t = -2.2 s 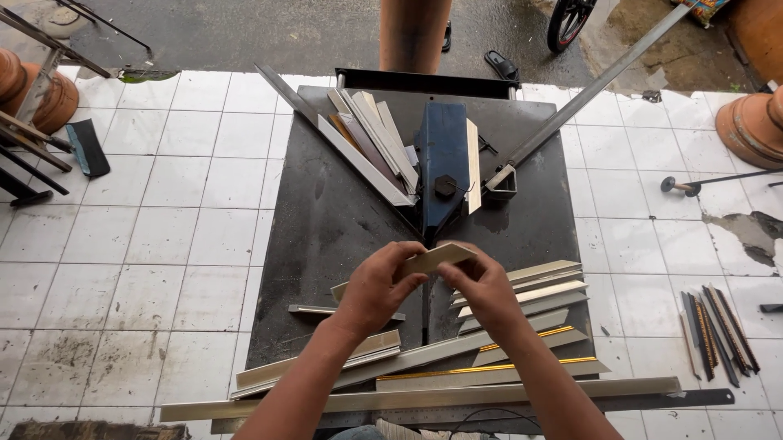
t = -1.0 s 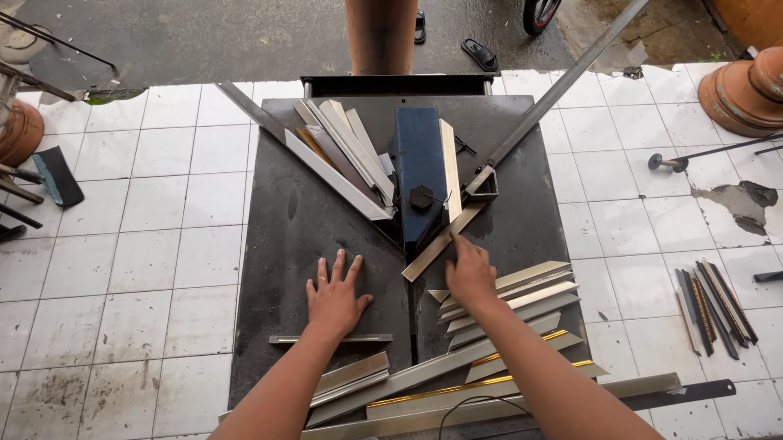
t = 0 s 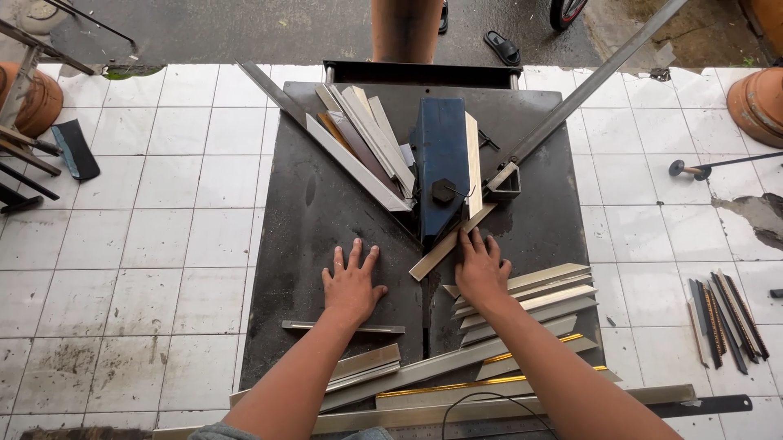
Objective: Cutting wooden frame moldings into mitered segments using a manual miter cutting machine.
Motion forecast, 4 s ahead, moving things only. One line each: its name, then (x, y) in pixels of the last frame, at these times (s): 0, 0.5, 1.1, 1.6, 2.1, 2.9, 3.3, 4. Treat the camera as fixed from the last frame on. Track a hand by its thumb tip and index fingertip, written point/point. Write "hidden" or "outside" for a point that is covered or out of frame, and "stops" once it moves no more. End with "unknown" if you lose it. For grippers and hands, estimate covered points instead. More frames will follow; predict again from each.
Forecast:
short beige mitered molding: (451, 241) (457, 235) (457, 236) (463, 255) (430, 264) (391, 229) stops
left hand: (382, 289)/(374, 250) (382, 289)/(374, 250) (382, 289)/(374, 250) (385, 290)/(373, 254) (376, 273)/(386, 261) (407, 287)/(397, 243) stops
right hand: (463, 264)/(462, 232) (475, 255)/(476, 225) (474, 263)/(459, 234) (471, 258)/(465, 238) (479, 275)/(478, 255) (488, 269)/(490, 241) stops

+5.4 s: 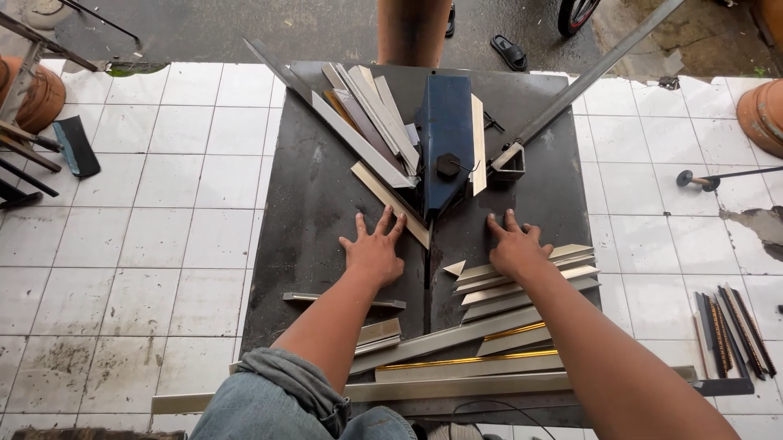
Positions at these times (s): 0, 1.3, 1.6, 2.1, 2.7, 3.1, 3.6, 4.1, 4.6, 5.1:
short beige mitered molding: (391, 204) (389, 241) (389, 240) (388, 226) (387, 224) (383, 252) (414, 287) (432, 291) (461, 285) (462, 250)
left hand: (391, 263)/(401, 218) (390, 305)/(401, 254) (390, 304)/(400, 253) (394, 282)/(400, 239) (391, 282)/(398, 239) (392, 289)/(399, 251) (404, 294)/(405, 292) (425, 302)/(423, 298) (434, 325)/(428, 295) (378, 305)/(373, 255)
right hand: (501, 251)/(493, 218) (503, 288)/(494, 253) (502, 288)/(494, 251) (499, 274)/(492, 239) (498, 274)/(490, 239) (501, 292)/(493, 254) (444, 280)/(446, 263) (517, 265)/(507, 270) (485, 267)/(484, 277) (464, 275)/(469, 247)

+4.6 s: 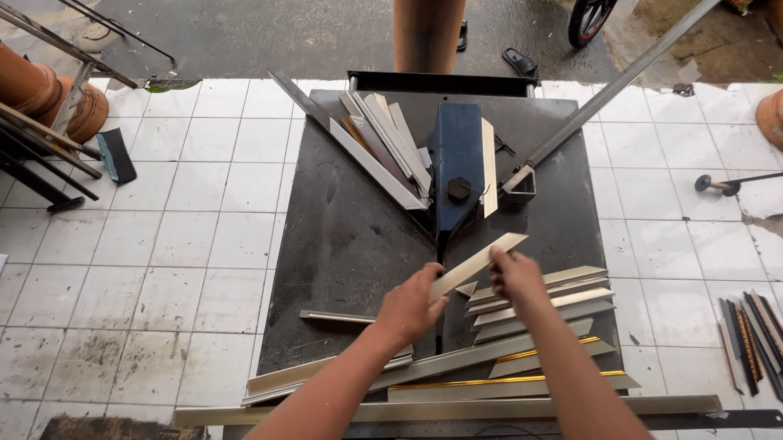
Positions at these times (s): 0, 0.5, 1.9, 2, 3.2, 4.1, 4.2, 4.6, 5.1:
short beige mitered molding: (471, 266) (472, 236) (470, 233) (471, 232) (468, 221) (449, 253) (407, 282) (346, 286) (347, 278)
short beige mitered molding: (349, 318) (349, 318) (349, 318) (349, 318) (349, 318) (349, 318) (349, 318) (349, 318) (334, 294)
left hand: (445, 300)/(439, 273) (393, 285)/(389, 241) (391, 284)/(386, 240) (390, 283)/(386, 239) (390, 268)/(386, 226) (316, 312)/(315, 321) (326, 326)/(327, 328) (288, 332)/(292, 327) (288, 337)/(296, 330)
right hand: (493, 251)/(493, 261) (474, 259)/(479, 234) (478, 266)/(468, 236) (481, 266)/(468, 236) (484, 255)/(466, 223) (457, 267)/(456, 253) (415, 294)/(412, 282) (356, 297)/(351, 275) (365, 309)/(352, 276)

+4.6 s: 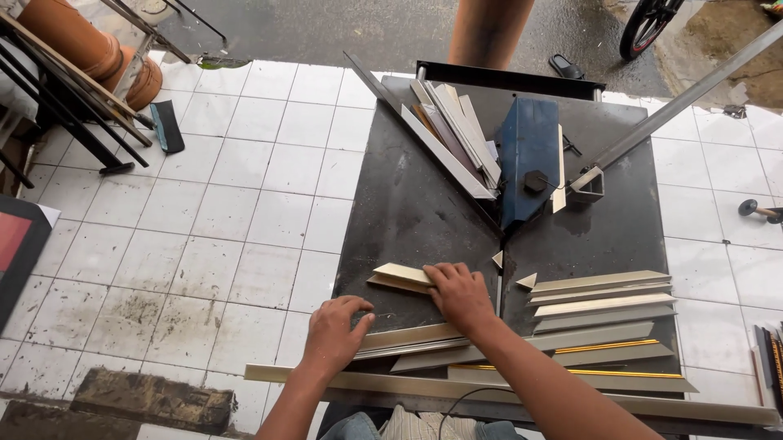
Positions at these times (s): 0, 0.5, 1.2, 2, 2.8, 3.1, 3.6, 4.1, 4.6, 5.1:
short beige mitered molding: (418, 277) (421, 271) (564, 249) (562, 153) (563, 166) stops
short beige mitered molding: (406, 285) (412, 284) (567, 245) (560, 147) (555, 165) stops
pair of medium beige moldings: (394, 342) (394, 342) (394, 342) (394, 342) (394, 342) (394, 342) (390, 341) (410, 313) stops
bunch of mitered beige moldings: (602, 299) (602, 299) (602, 299) (602, 299) (602, 299) (602, 299) (600, 299) (593, 315) (594, 320) (590, 312)
left hand: (371, 316)/(373, 311) (373, 320)/(377, 314) (542, 268)/(539, 259) (525, 273)/(527, 270) (493, 273)/(530, 259) (447, 258)/(469, 256) (395, 350)/(406, 328) (423, 321)/(442, 311) (469, 351)/(487, 343) (454, 341)/(470, 334)
right hand: (430, 290)/(425, 267) (439, 302)/(426, 269) (575, 265)/(591, 250) (566, 164)/(587, 159) (556, 265)/(532, 236) (522, 310)/(520, 293) (575, 312)/(568, 278) (570, 318)/(577, 293) (562, 345)/(558, 326) (564, 364)/(553, 341)

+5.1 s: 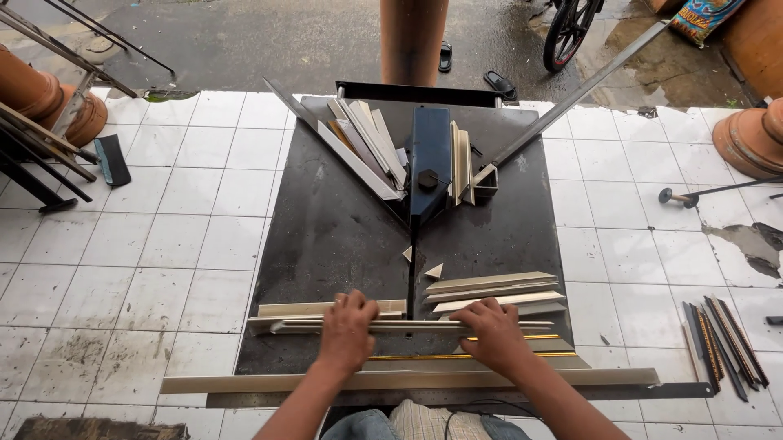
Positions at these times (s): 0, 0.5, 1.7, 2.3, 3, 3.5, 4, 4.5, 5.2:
long beige molding strip: (414, 325) (362, 249) (370, 263) (538, 273) (550, 228) (537, 239) (447, 267) (381, 233) (347, 195)
small triangular molding offcut: (407, 254) (407, 254) (430, 254) hidden hidden hidden hidden hidden hidden
left hand: (359, 330)/(373, 321) (329, 281)/(314, 262) (314, 313)/(310, 290) (496, 312)/(487, 307) (548, 269)/(538, 269) (521, 278)/(502, 262) (423, 278)/(429, 259) (341, 233)/(340, 207) (376, 262)/(378, 231)
right hand: (461, 341)/(451, 321) (439, 313)/(445, 294) (434, 261)/(428, 255) (624, 292)/(626, 294) (585, 239)/(583, 230) (600, 202)/(587, 199) (586, 231)/(568, 232) (453, 271)/(461, 266) (455, 248)/(461, 230)

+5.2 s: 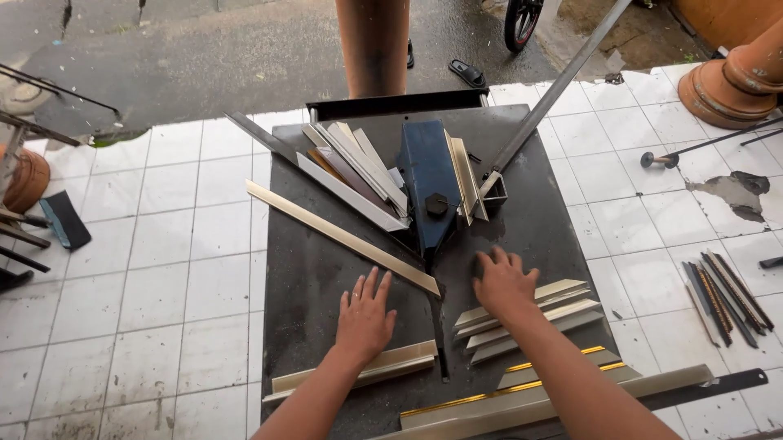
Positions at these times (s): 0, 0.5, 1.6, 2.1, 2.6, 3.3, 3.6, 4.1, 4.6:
long beige molding strip: (344, 238) (352, 216) (334, 255) (348, 219) (346, 210) (350, 209) (349, 187) (350, 204) (334, 269)
left hand: (393, 312)/(388, 275) (402, 292)/(389, 245) (376, 283)/(386, 281) (399, 287)/(395, 252) (401, 282)/(391, 245) (401, 280)/(394, 244) (397, 257)/(391, 223) (398, 276)/(394, 239) (400, 299)/(400, 281)
right hand: (475, 278)/(477, 255) (491, 265)/(484, 252) (487, 272)/(482, 252) (488, 272)/(483, 252) (487, 272)/(482, 252) (491, 271)/(483, 250) (495, 248)/(479, 228) (500, 271)/(483, 245) (470, 280)/(467, 272)

